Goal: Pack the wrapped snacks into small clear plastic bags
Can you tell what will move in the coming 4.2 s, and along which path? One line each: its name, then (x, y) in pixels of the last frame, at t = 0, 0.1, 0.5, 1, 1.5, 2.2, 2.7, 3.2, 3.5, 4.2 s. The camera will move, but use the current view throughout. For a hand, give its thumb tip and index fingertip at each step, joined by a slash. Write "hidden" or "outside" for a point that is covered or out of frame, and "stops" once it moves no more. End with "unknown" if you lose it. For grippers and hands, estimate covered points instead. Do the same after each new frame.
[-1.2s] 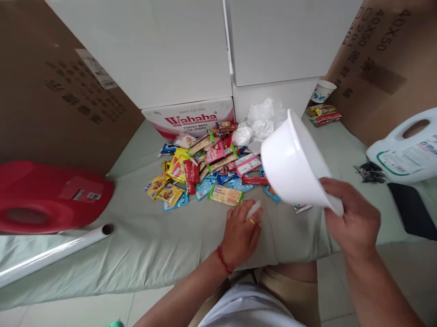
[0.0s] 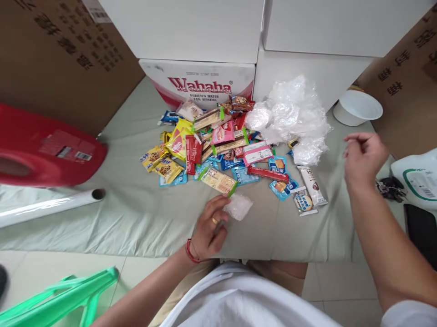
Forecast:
clear plastic wrap piece: (239, 206) (239, 206) (234, 205) (231, 220) (222, 224) (228, 215) (224, 227) (214, 221) (216, 220) (231, 219)
left hand: (225, 225)/(228, 222) (220, 211)/(221, 208) (229, 216)/(235, 213) (222, 221)/(221, 221) (205, 213)/(200, 215) (225, 227)/(228, 228) (206, 211)/(203, 216) (209, 211)/(209, 210) (203, 208)/(201, 217) (195, 212)/(201, 206)

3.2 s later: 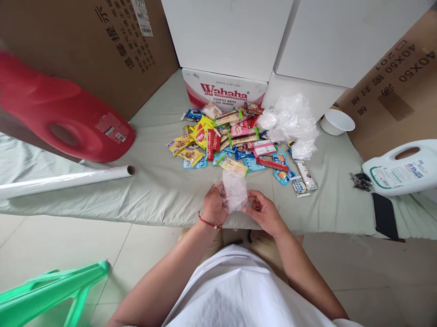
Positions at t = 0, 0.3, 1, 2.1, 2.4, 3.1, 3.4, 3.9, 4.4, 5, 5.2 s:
clear plastic wrap piece: (235, 191) (235, 191) (248, 189) (249, 187) (248, 196) (251, 203) (254, 201) (248, 201) (242, 205) (251, 233) (255, 228)
left hand: (231, 183)/(230, 183) (226, 180)/(222, 189) (222, 181)/(222, 181) (225, 178)/(233, 182) (225, 186)/(223, 176) (241, 188)/(235, 184) (239, 189)/(232, 183) (221, 177)/(224, 180) (202, 196)/(198, 198) (193, 242)/(191, 240) (240, 233)/(237, 243)
right hand: (243, 209)/(244, 196) (257, 192)/(257, 197) (258, 198)/(260, 200) (267, 186)/(267, 185) (272, 194)/(271, 194) (265, 197)/(267, 194) (272, 196)/(272, 197) (270, 202)/(270, 201) (275, 210)/(278, 212) (251, 202)/(254, 205) (255, 196)/(256, 198)

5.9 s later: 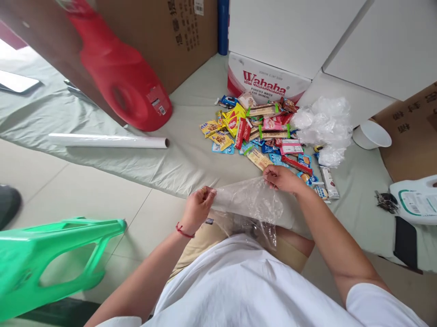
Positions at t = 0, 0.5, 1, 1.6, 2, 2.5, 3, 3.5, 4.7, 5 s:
clear plastic wrap piece: (249, 202) (230, 190) (230, 188) (243, 186) (240, 187) (239, 182) (250, 186) stops
green-ended wafer packet: (259, 160) (259, 160) (259, 160) (259, 160) (259, 160) (259, 160) (253, 159) (266, 160) (239, 186) (239, 186)
green-ended wafer packet with brown stripe: (275, 134) (275, 134) (275, 134) (275, 134) (275, 134) (275, 134) (275, 134) (275, 134) (273, 137) (273, 165)
left hand: (218, 191)/(212, 198) (203, 182)/(196, 193) (204, 179)/(200, 193) (215, 181)/(210, 188) (222, 187)/(230, 184) (223, 177)/(224, 165) (226, 179)/(225, 163) (227, 179)/(226, 163) (223, 176)/(225, 163) (221, 173)/(226, 163)
right hand: (263, 178)/(265, 178) (243, 177)/(231, 171) (241, 185)/(233, 177) (241, 153)/(241, 155) (216, 150)/(215, 151) (250, 189)/(246, 177) (251, 160)/(257, 150) (266, 168)/(268, 158) (278, 142)/(281, 123) (269, 174)/(276, 161)

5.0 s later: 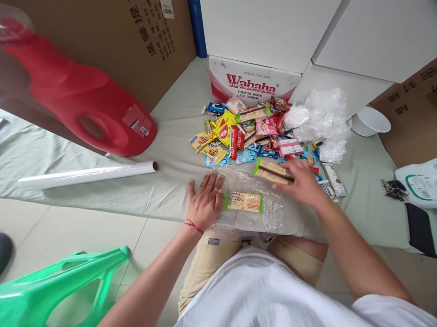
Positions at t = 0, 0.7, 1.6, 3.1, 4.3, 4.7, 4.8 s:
clear plastic wrap piece: (254, 202) (254, 202) (246, 201) (242, 207) (243, 195) (231, 202) (239, 205)
green-ended wafer packet: (244, 202) (244, 202) (233, 198) (242, 199) (251, 199) (247, 199) (245, 199)
green-ended wafer packet with brown stripe: (274, 173) (239, 196) (236, 204) (242, 205) (251, 204) (227, 199) (242, 202)
right hand: (271, 184)/(277, 168) (240, 208)/(238, 189) (237, 214)/(234, 192) (270, 239)/(258, 240) (244, 176)/(244, 171) (245, 202)/(240, 204) (246, 211)/(237, 212)

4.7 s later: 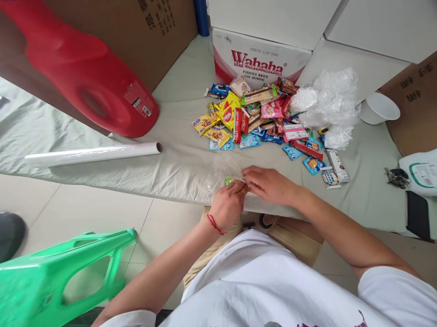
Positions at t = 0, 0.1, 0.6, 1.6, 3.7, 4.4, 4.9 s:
clear plastic wrap piece: (236, 182) (244, 185) (238, 186) (247, 182) (377, 155) (376, 117) (376, 117)
green-ended wafer packet: (250, 183) (249, 183) (243, 183) (244, 180) (380, 152) (377, 115) (377, 115)
green-ended wafer packet with brown stripe: (231, 182) (245, 185) (243, 187) (243, 184) (376, 157) (376, 119) (376, 119)
left hand: (241, 193)/(251, 189) (237, 194)/(250, 193) (203, 160)/(202, 161) (244, 191)/(245, 178) unknown
right hand: (249, 183)/(244, 185) (249, 192)/(241, 193) (251, 206)/(249, 211) (272, 173)/(271, 175) (384, 153)/(390, 156) (382, 123)/(382, 122) (337, 108)/(330, 108)

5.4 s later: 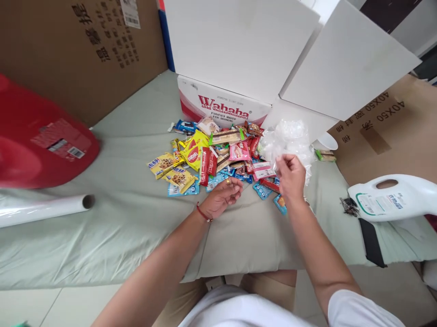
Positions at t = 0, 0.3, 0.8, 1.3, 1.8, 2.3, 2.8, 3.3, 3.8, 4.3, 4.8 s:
clear plastic wrap piece: (272, 167) (243, 185) (251, 175) (249, 191) (241, 189) (242, 183) (248, 180) (260, 194) (248, 197) (252, 198) (262, 208)
left hand: (242, 187)/(242, 186) (249, 192)/(244, 189) (237, 182)/(229, 180) (237, 185)/(233, 185) (245, 188)/(240, 190) (244, 186)/(240, 190) (245, 192)/(239, 191) (246, 198)/(236, 195) (248, 195)/(243, 198) (247, 191)/(241, 196) (229, 175)/(225, 181)
right hand: (276, 158)/(276, 160) (243, 193)/(243, 191) (273, 180)/(268, 183) (262, 191)/(256, 189) (241, 198)/(242, 196) (242, 195)/(246, 193) (254, 188)/(255, 189) (283, 197)/(281, 201) (248, 192)/(251, 197) (259, 198)/(258, 194) (291, 221)/(289, 219)

